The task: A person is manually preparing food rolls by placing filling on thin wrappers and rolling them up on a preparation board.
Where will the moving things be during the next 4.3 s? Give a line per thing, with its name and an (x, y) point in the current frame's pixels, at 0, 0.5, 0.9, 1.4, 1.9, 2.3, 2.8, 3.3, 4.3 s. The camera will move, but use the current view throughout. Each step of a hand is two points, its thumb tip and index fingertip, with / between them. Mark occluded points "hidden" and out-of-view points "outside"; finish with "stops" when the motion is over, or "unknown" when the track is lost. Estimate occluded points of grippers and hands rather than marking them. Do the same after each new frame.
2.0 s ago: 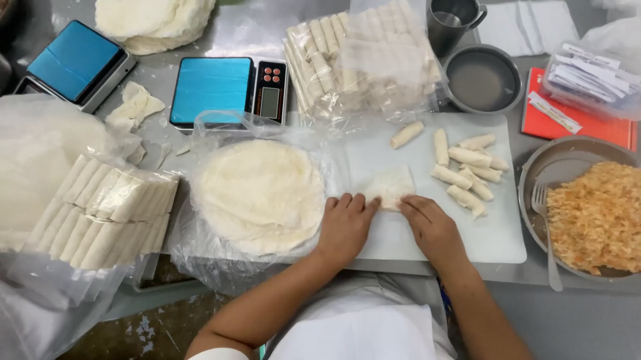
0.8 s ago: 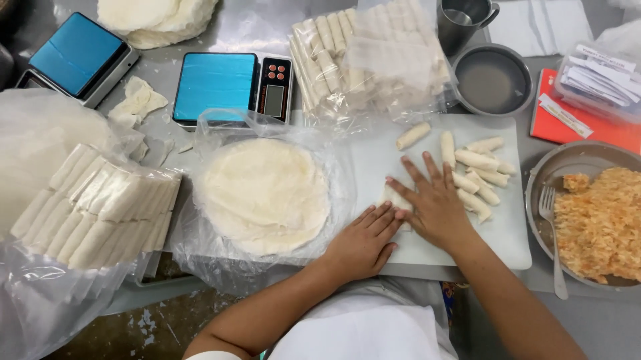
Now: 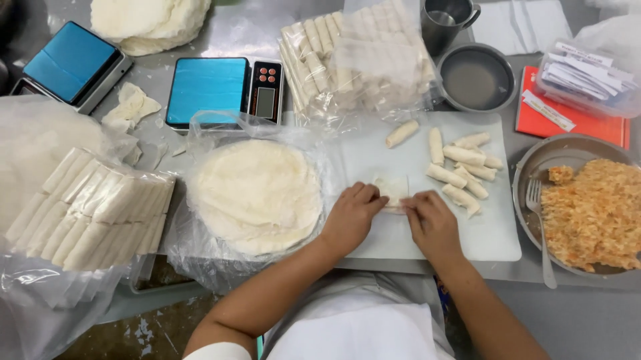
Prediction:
small spring roll: (394, 200) (393, 201) (394, 201) (390, 227) (452, 161) stops
thin bunch of round wrappers: (256, 196) (256, 196) (256, 196) (256, 196) (315, 200) (372, 207) (376, 198) (374, 205) (368, 230)
left hand: (378, 204)/(384, 203) (374, 203)/(385, 193) (371, 202)/(383, 193) (376, 217)/(383, 196) (288, 202)/(299, 206) (337, 227)/(335, 200) (340, 225)/(341, 215) (340, 232)/(334, 235) (329, 241)/(346, 212)
right hand: (404, 207)/(403, 202) (405, 202)/(400, 192) (404, 207)/(402, 199) (380, 234)/(380, 218) (351, 237)/(364, 168) (392, 204)/(402, 190) (351, 230)/(353, 219) (354, 224)/(360, 223) (394, 225)/(375, 217)

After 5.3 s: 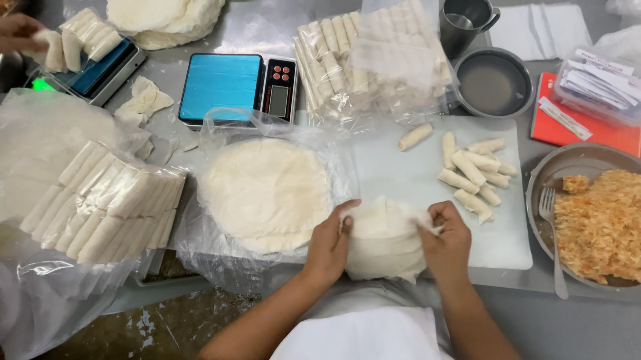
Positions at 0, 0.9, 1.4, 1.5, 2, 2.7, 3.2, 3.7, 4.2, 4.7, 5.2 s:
thin bunch of round wrappers: (386, 238) (383, 243) (344, 230) (309, 218) (322, 196) (325, 186) (356, 254) (330, 196) (336, 201) stops
thin translucent wrapper: hidden hidden (452, 230) (491, 226) (419, 218) (406, 214) stops
left hand: (342, 223)/(356, 205) (379, 242)/(359, 205) (306, 195)/(303, 190) (270, 185)/(260, 187) (298, 247)/(295, 217) (307, 218)/(311, 211) (308, 243)/(309, 236) (290, 218)/(302, 210) (320, 226)/(315, 219) (312, 226)/(315, 215) (317, 217)/(320, 211)
right hand: (421, 219)/(432, 218) (397, 233)/(406, 231) (487, 217)/(500, 219) (542, 214)/(559, 221) (467, 193)/(500, 164) (301, 227)/(314, 202) (359, 219)/(352, 224) (309, 228)/(311, 216) (324, 222)/(322, 220) (328, 219)/(336, 220) (327, 220)/(336, 216)

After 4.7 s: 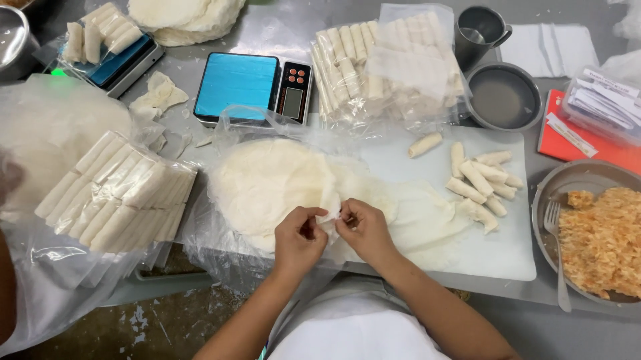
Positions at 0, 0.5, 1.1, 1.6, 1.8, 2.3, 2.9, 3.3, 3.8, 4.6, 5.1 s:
thin bunch of round wrappers: (346, 200) (346, 202) (350, 203) (381, 197) (375, 203) (373, 217) (379, 217) (376, 215) (379, 215) (389, 223) (383, 218)
left hand: (320, 226)/(324, 215) (325, 218)/(329, 213) (333, 216)/(337, 212) (356, 241)/(356, 242) (383, 231)/(376, 220) (362, 227)/(355, 230) (354, 216)/(362, 207) (355, 217)/(353, 205) (377, 226)/(368, 203) (361, 207)/(361, 206) (381, 220)/(378, 203)
right hand: (336, 221)/(343, 222) (334, 221)/(344, 218) (339, 221)/(350, 210) (393, 202)/(424, 187) (385, 216)/(420, 184) (381, 215)/(386, 215) (402, 200)/(394, 194) (404, 204)/(412, 206) (377, 226)/(390, 204) (422, 208)/(427, 209) (391, 216)/(395, 208)

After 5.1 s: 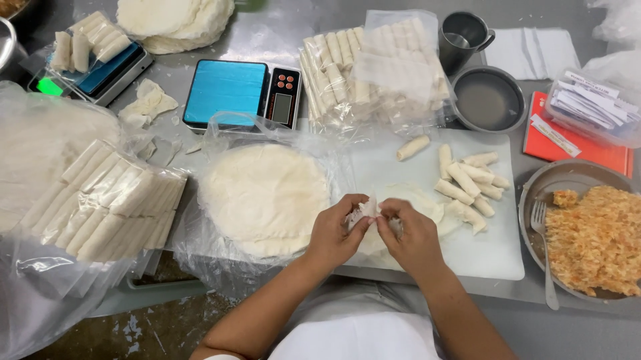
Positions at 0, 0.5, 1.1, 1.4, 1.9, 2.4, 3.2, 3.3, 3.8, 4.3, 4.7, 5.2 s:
thin bunch of round wrappers: (372, 218) (370, 221) (368, 226) (375, 220) (378, 229) (379, 226) (374, 224) (369, 224) (376, 219) (381, 228) (385, 229) (385, 231)
left hand: (370, 220)/(366, 203) (353, 214)/(359, 208) (350, 201)/(360, 209) (339, 200)/(340, 207) (367, 225)/(362, 218) (379, 237)/(361, 217) (346, 213)/(340, 213) (342, 209)/(345, 204) (327, 201)/(328, 196) (339, 195)/(355, 207) (372, 215)/(367, 215) (376, 225)/(369, 216)
right hand: (380, 217)/(383, 208) (392, 211)/(395, 214) (386, 207)/(392, 200) (415, 201)/(413, 195) (398, 209)/(399, 196) (405, 216)/(411, 204) (394, 213)/(394, 215) (386, 217)/(390, 210) (430, 206)/(431, 205) (415, 206)/(408, 207) (440, 218)/(427, 223) (392, 222)/(402, 226)

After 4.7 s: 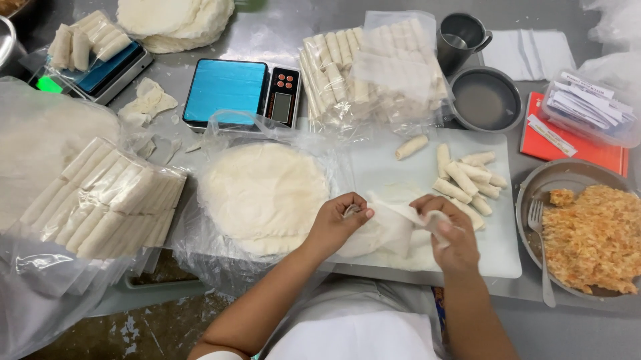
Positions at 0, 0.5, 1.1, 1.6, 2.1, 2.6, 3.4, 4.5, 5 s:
thin bunch of round wrappers: (386, 226) (384, 229) (375, 231) (379, 231) (365, 230) (369, 230) (347, 233) (396, 236) (404, 226)
left hand: (372, 212)/(367, 213) (376, 222)/(369, 213) (362, 207)/(369, 205) (366, 211)/(370, 209) (351, 198)/(360, 203) (357, 223)/(351, 223) (341, 213)/(348, 208) (353, 224)/(346, 192) (300, 212)/(301, 211)
right hand: (439, 215)/(427, 220) (392, 220)/(402, 223) (391, 215)/(396, 216) (374, 225)/(386, 213) (375, 235)/(389, 214) (395, 219)/(384, 214) (422, 204)/(428, 213) (417, 220)/(423, 188) (425, 217)/(445, 241)

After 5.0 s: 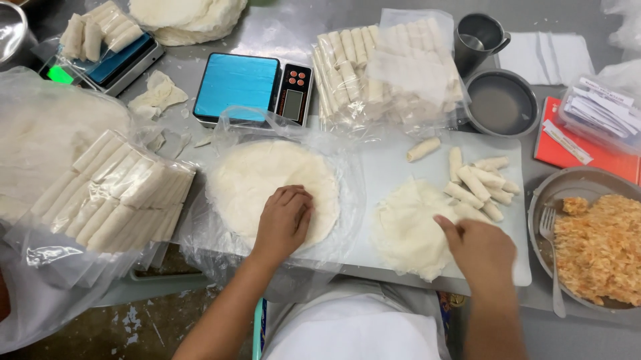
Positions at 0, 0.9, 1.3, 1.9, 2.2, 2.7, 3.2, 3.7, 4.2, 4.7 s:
thin bunch of round wrappers: (414, 229) (316, 170) (282, 184) stops
thin round wrapper: (274, 193) (205, 165) (366, 252) (422, 216) (416, 217) (417, 210) (419, 210) (422, 211) (411, 215) (413, 192)
metal fork: (553, 257) (553, 257) (553, 257) (553, 257) (553, 257) (561, 256) (575, 253) (557, 258) (447, 232) (560, 246)
portion of orange filling: hidden hidden hidden hidden hidden hidden (562, 231) (543, 231) (411, 225) hidden
left hand: (310, 211)/(311, 210) (178, 183)/(169, 179) (343, 202)/(351, 208) (403, 248)/(402, 209) (397, 253)/(389, 211) (421, 260)/(422, 214) (428, 271)/(429, 219) (424, 255)/(417, 206) (388, 249)/(388, 251) (406, 222)/(426, 204)
right hand: (437, 221)/(456, 246) (349, 175)/(359, 135) (381, 235)/(380, 228) (454, 196)/(453, 188) (465, 206)/(470, 197) (563, 293)/(569, 278) (556, 305)/(573, 267) (565, 290)/(566, 272) (486, 264)/(465, 248) (477, 235)/(482, 219)

